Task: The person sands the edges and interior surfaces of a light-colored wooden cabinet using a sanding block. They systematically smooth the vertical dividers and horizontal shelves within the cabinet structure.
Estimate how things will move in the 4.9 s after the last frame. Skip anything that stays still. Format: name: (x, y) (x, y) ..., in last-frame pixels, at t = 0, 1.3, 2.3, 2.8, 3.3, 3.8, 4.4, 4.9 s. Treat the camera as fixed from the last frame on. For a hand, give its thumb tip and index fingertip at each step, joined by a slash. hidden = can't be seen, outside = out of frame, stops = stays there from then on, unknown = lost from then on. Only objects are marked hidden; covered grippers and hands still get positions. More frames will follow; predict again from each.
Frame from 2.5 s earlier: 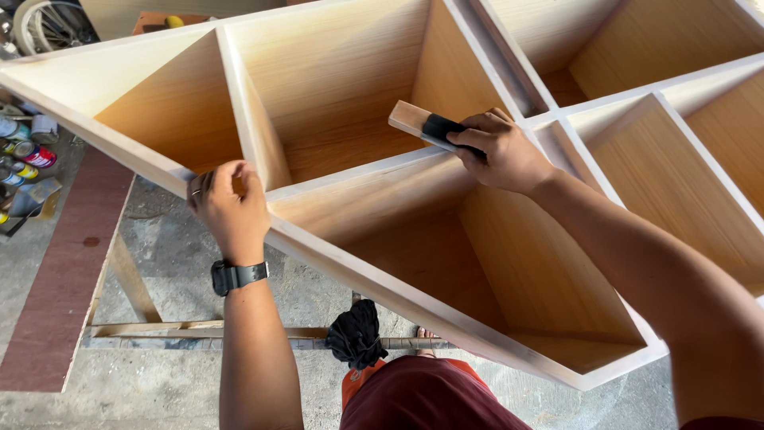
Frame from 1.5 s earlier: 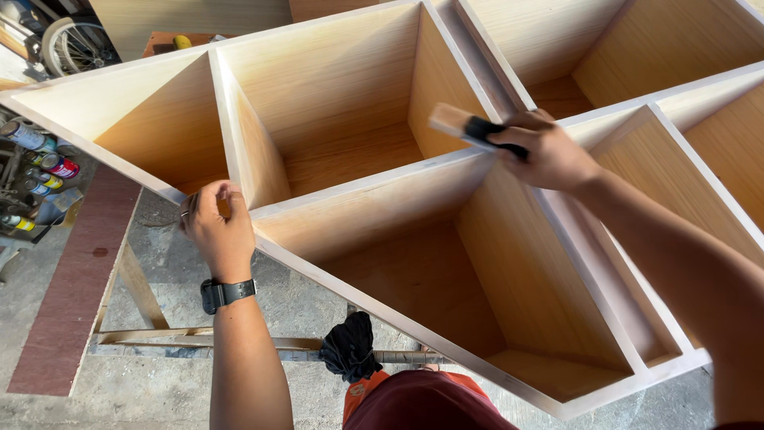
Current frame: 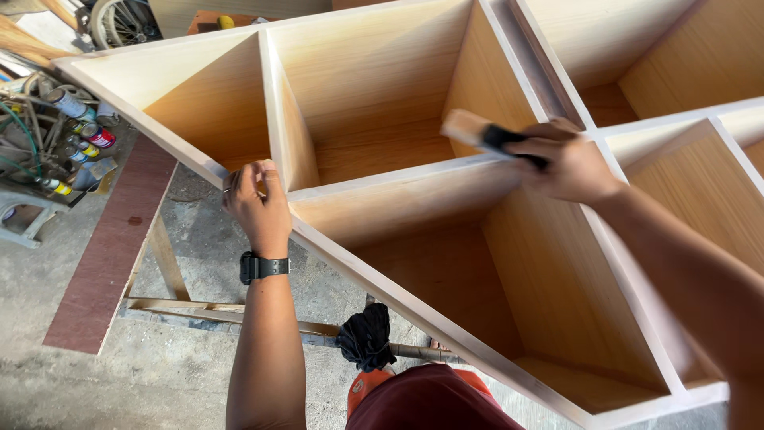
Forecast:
wooden sanding block wrapped in black sandpaper: (493, 139) (503, 135) (372, 155) (313, 167) (264, 176) (260, 162) (285, 187) (280, 178)
left hand: (266, 166)/(268, 170) (263, 163)/(271, 170) (241, 191)/(245, 164) (247, 189)/(222, 160) (302, 227)/(243, 198) (288, 247)/(240, 196) (268, 255)/(241, 195) (253, 247)/(237, 196)
right hand: (519, 161)/(513, 151) (523, 158)/(517, 147) (395, 179)/(383, 170) (343, 188)/(327, 179) (297, 193)/(281, 186) (289, 185)/(273, 174) (307, 215)/(293, 201) (298, 209)/(288, 194)

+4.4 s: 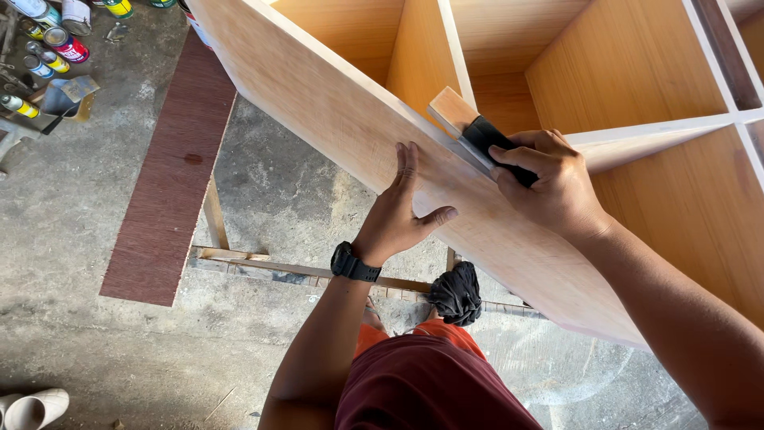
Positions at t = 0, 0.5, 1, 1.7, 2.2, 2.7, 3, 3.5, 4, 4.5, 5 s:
wooden sanding block wrapped in black sandpaper: (481, 136) (473, 124) (467, 102) (481, 130) (481, 110) (473, 81) (471, 113) (451, 79) (435, 28) outside outside
left hand: (456, 211)/(414, 140) (436, 200)/(412, 140) (376, 72)/(377, 66) (370, 62)/(372, 75) (368, 65)/(370, 76) (368, 66)/(370, 78) (367, 66)/(370, 75) (365, 70)/(370, 82) stops
right hand: (502, 169)/(493, 152) (488, 162)/(483, 144) (476, 139)/(475, 124) (485, 171)/(485, 156) (488, 149)/(490, 135) (478, 116)/(479, 103) (487, 149)/(485, 136) (464, 113)/(461, 99) (452, 60)/(444, 41) (437, 20)/(427, 4) (435, 11)/outside

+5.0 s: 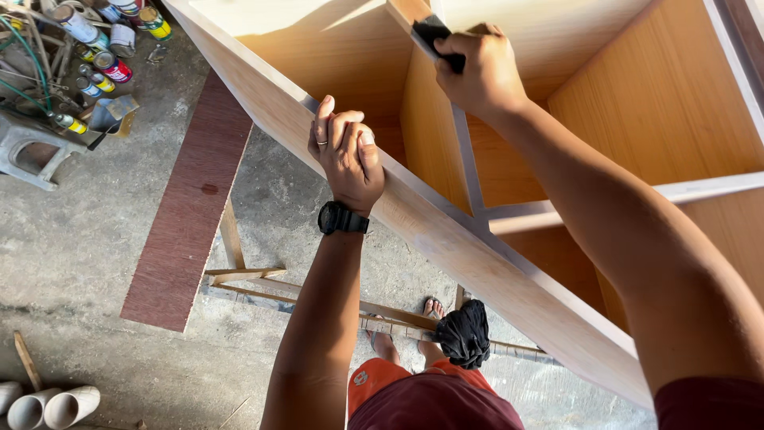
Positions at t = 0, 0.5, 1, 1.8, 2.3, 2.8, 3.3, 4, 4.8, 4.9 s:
wooden sanding block wrapped in black sandpaper: (427, 32) (441, 45) (449, 61) (449, 13) (452, 20) (457, 42) (459, 63) (447, 3) (449, 38) outside
left hand: (360, 138)/(370, 141) (364, 138)/(373, 139) (371, 139)/(372, 144) (374, 129)/(362, 145) stops
right hand: (443, 63)/(436, 44) (453, 73)/(449, 55) (462, 91)/(457, 82) (456, 45)/(452, 28) (460, 48)/(455, 46) (464, 69)/(458, 65) (461, 99)/(459, 85) (450, 33)/(446, 30) (457, 71)/(450, 60) (450, 33)/(446, 33)

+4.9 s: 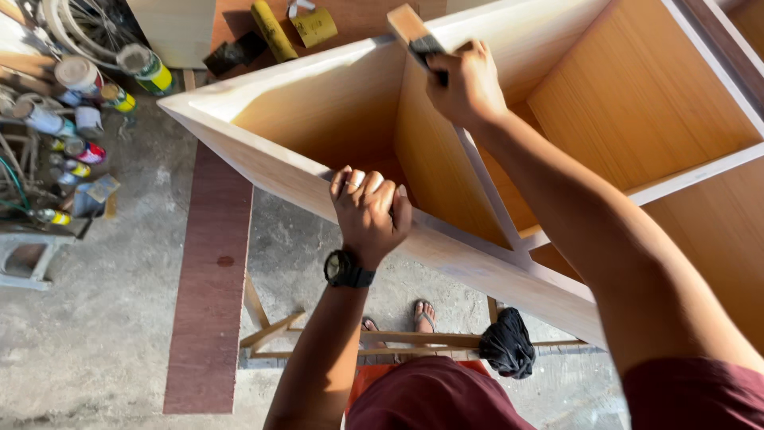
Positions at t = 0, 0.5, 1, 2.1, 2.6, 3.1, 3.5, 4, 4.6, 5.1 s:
wooden sanding block wrapped in black sandpaper: (421, 49) (401, 13) (403, 5) (418, 40) (402, 23) outside (393, 12) outside (418, 72) (445, 125)
right hand: (436, 77)/(432, 77) (412, 34)/(411, 35) (417, 33)/(412, 35) (434, 69)/(423, 54) (418, 51)/(410, 39) (409, 24)/(398, 14) (411, 38)/(404, 27) (412, 23)/(401, 16) (436, 93)/(428, 84) (469, 155)/(464, 146)

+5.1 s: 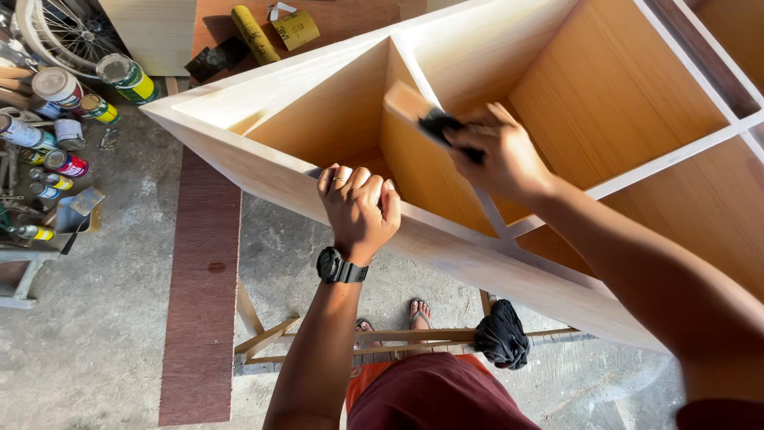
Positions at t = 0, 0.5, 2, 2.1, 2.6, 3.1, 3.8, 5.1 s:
wooden sanding block wrapped in black sandpaper: (433, 122) (451, 155) (467, 184) (461, 177) (468, 181) (492, 214) (441, 142) (478, 45)
right hand: (458, 150)/(453, 142) (476, 182)/(470, 173) (481, 214)/(482, 205) (478, 209)/(477, 198) (486, 217)/(486, 205) (509, 248)/(507, 236) (464, 171)/(460, 160) (489, 52)/(489, 48)

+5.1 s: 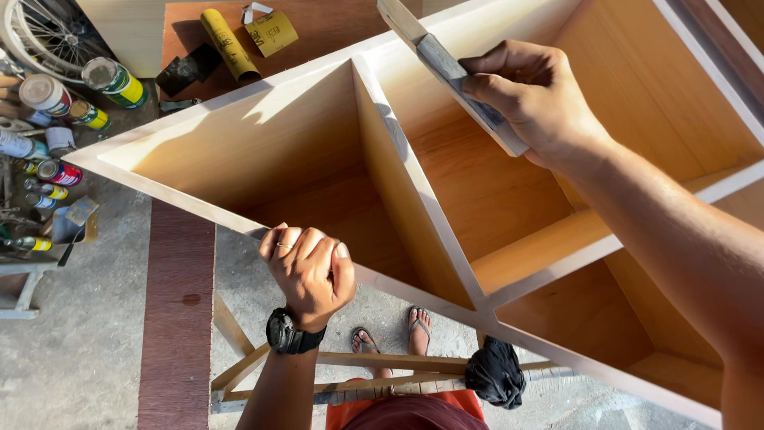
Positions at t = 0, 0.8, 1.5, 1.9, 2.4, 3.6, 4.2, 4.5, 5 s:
wooden sanding block wrapped in black sandpaper: (451, 74) (447, 72) (417, 50) (360, 4) (353, 25) (386, 88) (385, 92) stops
right hand: (465, 83)/(465, 78) (455, 74)/(458, 64) (423, 68)/(431, 33) (391, 45)/(373, 13) (368, 50)/(341, 29) (400, 123)/(394, 102) (402, 130)/(393, 105) stops

